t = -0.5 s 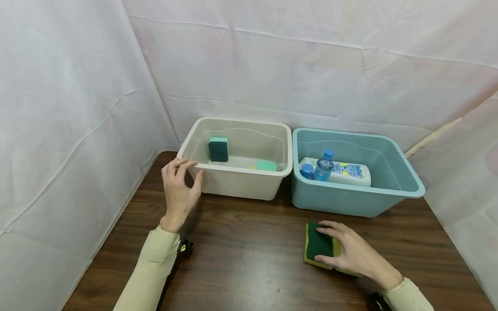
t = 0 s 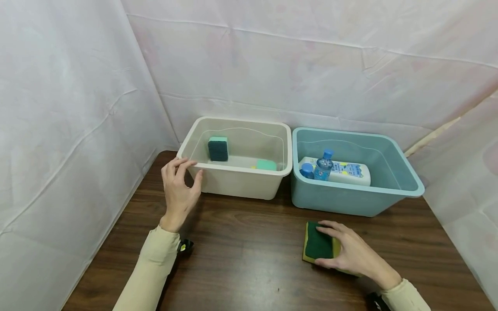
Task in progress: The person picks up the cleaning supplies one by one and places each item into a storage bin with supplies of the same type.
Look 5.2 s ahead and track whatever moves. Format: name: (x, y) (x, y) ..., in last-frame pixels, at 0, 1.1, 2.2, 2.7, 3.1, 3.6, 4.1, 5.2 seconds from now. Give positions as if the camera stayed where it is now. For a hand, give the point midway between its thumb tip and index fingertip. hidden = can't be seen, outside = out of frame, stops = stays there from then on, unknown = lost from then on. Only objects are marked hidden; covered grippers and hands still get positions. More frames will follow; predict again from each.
yellow sponge with green scouring pad: (318, 244) (318, 243) (316, 238) (316, 233) (316, 229) (315, 226) (315, 223) (311, 217)
right hand: (315, 247) (316, 245) (314, 239) (315, 235) (315, 231) (315, 228) (314, 225) (310, 221)

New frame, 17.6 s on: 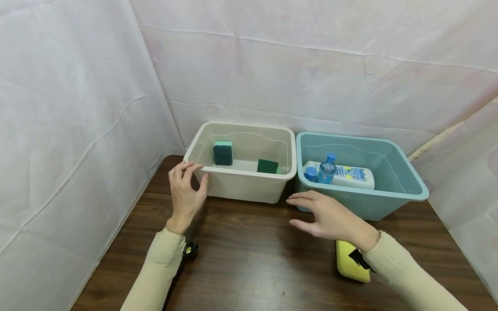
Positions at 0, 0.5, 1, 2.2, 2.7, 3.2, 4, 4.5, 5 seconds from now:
rounded yellow sponge: (352, 260) (352, 260) (352, 260) (352, 260) (352, 260) (352, 258) (353, 258) (353, 255) (354, 249)
right hand: (289, 214) (296, 218) (303, 223) (324, 242) (331, 252) (338, 256) (340, 256) (340, 254) (344, 248)

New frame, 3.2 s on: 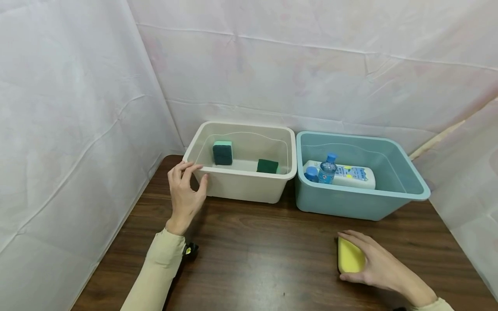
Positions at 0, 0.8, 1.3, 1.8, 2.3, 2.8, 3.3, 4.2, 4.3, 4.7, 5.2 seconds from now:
rounded yellow sponge: (352, 258) (353, 259) (354, 256) (355, 250) (355, 243) (353, 237) (352, 232) (352, 222) (353, 221) (351, 217) (350, 213)
right hand: (339, 256) (340, 257) (341, 254) (345, 248) (346, 244) (345, 239) (343, 233) (341, 223) (341, 223) (340, 220) (339, 217)

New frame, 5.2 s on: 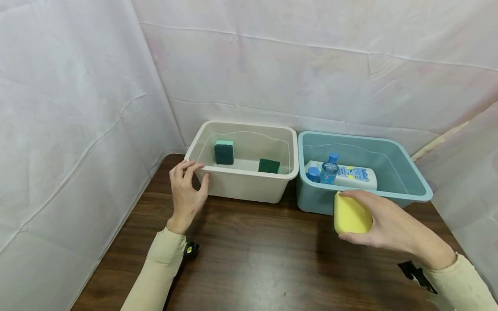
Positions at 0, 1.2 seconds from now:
rounded yellow sponge: (352, 213) (346, 202)
right hand: (341, 217) (334, 205)

